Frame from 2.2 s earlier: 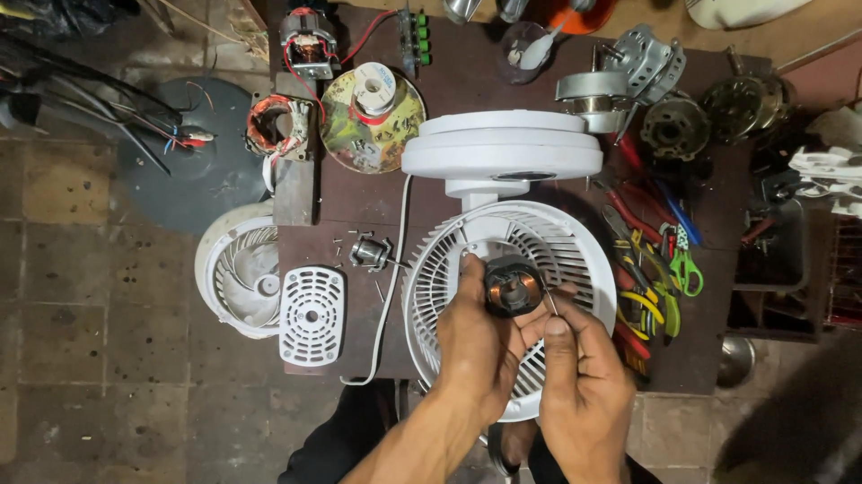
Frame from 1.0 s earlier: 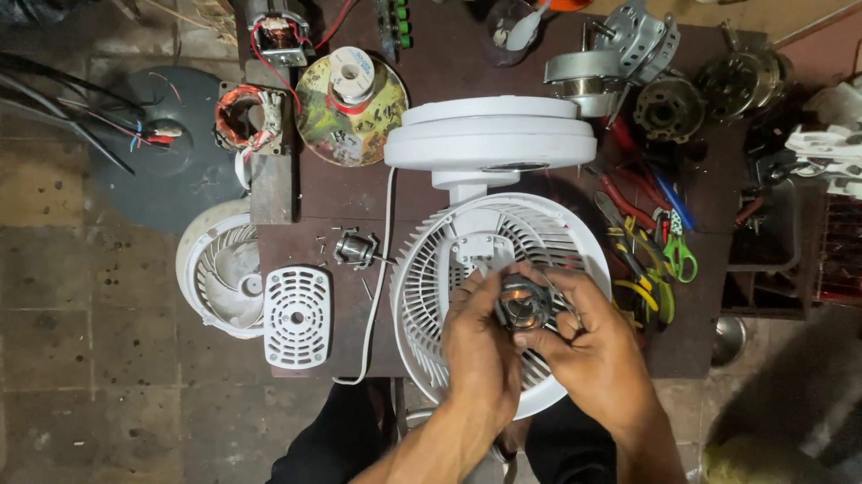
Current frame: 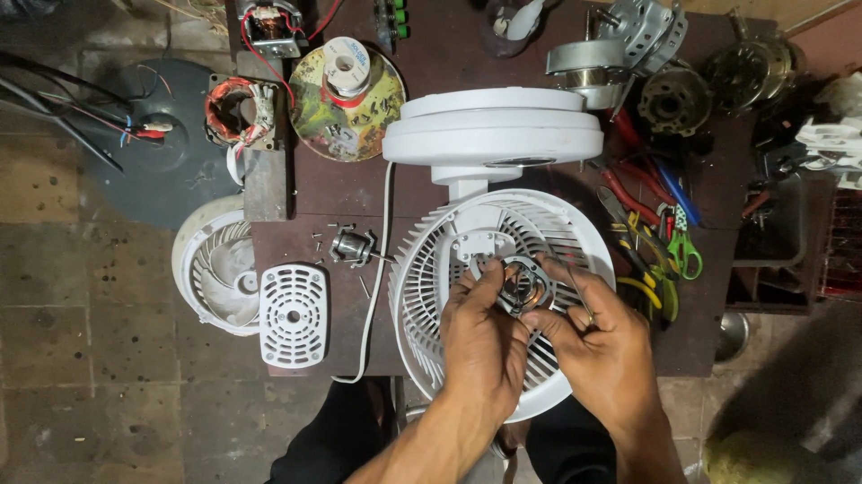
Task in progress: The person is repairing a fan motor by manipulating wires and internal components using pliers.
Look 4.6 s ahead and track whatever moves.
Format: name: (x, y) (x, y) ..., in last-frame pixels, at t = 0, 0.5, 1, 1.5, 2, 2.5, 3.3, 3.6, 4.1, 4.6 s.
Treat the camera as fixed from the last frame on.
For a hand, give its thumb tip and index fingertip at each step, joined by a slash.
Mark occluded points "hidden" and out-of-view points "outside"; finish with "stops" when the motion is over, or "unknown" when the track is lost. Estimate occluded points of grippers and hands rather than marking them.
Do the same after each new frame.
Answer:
black motor stator with copper coils: (521, 286) (519, 285) (523, 283) (530, 275) (518, 258) (521, 263) (452, 272) (463, 278) (473, 279) (478, 281)
thin metal pick tool: (563, 285) (568, 290) (573, 290) (585, 291) (576, 297) (553, 300) (472, 322) (478, 317) (497, 320) (504, 317)
left hand: (501, 268)/(501, 253) (493, 263)/(492, 258) (492, 264)/(489, 258) (536, 303)/(507, 252) (525, 293)/(494, 231) (515, 285)/(500, 235) (432, 265)/(475, 259) (447, 273)/(488, 251) (448, 267)/(500, 253) (452, 266)/(495, 253)
right hand: (528, 313)/(543, 262) (524, 310)/(546, 270) (523, 312)/(555, 268) (551, 305)/(566, 274) (586, 311)/(573, 279) (567, 323)/(553, 283) (498, 358)/(494, 334) (496, 348)/(490, 319) (516, 348)/(503, 318) (526, 345)/(517, 322)

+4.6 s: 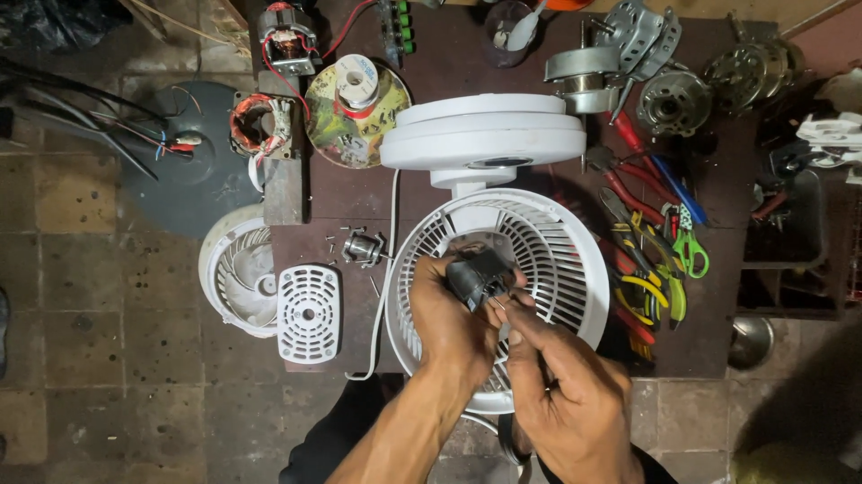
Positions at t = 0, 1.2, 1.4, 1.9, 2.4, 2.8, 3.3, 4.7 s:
black motor stator with copper coils: (480, 276) (472, 276) (476, 277) (486, 281) (494, 284) (486, 275) (478, 281) (486, 293)
thin metal pick tool: (500, 305) (483, 304) (486, 301) (501, 309) (520, 313) (499, 307) (482, 319) (492, 327)
left hand: (454, 261)/(495, 250) (454, 273)/(495, 269) (458, 272)/(503, 275) (462, 273)/(512, 254) (469, 268)/(498, 248) (464, 254)/(498, 241) (437, 234)/(494, 257) (450, 260)/(501, 269)
right hand: (521, 332)/(512, 309) (512, 339)/(502, 314) (515, 334)/(503, 312) (527, 336)/(515, 313) (541, 335)/(528, 319) (521, 341)/(509, 309) (491, 345)/(488, 318) (500, 345)/(498, 333)

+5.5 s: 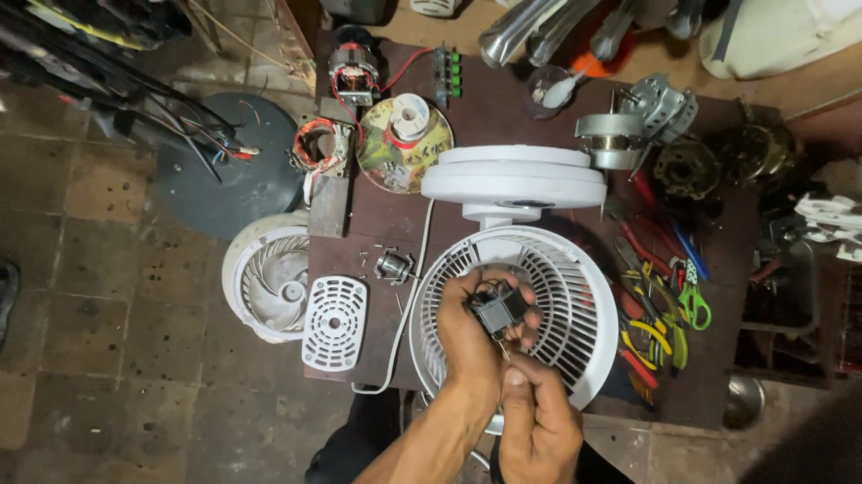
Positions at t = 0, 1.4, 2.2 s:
black motor stator with copper coils: (498, 309) (518, 322) (529, 318)
thin metal pick tool: (504, 350) (518, 360) (567, 322)
left hand: (474, 276)/(510, 287) (490, 296)/(530, 299) (484, 298)/(524, 291)
right hand: (519, 377)/(508, 360) (527, 378)/(521, 362) (594, 341)/(566, 331)

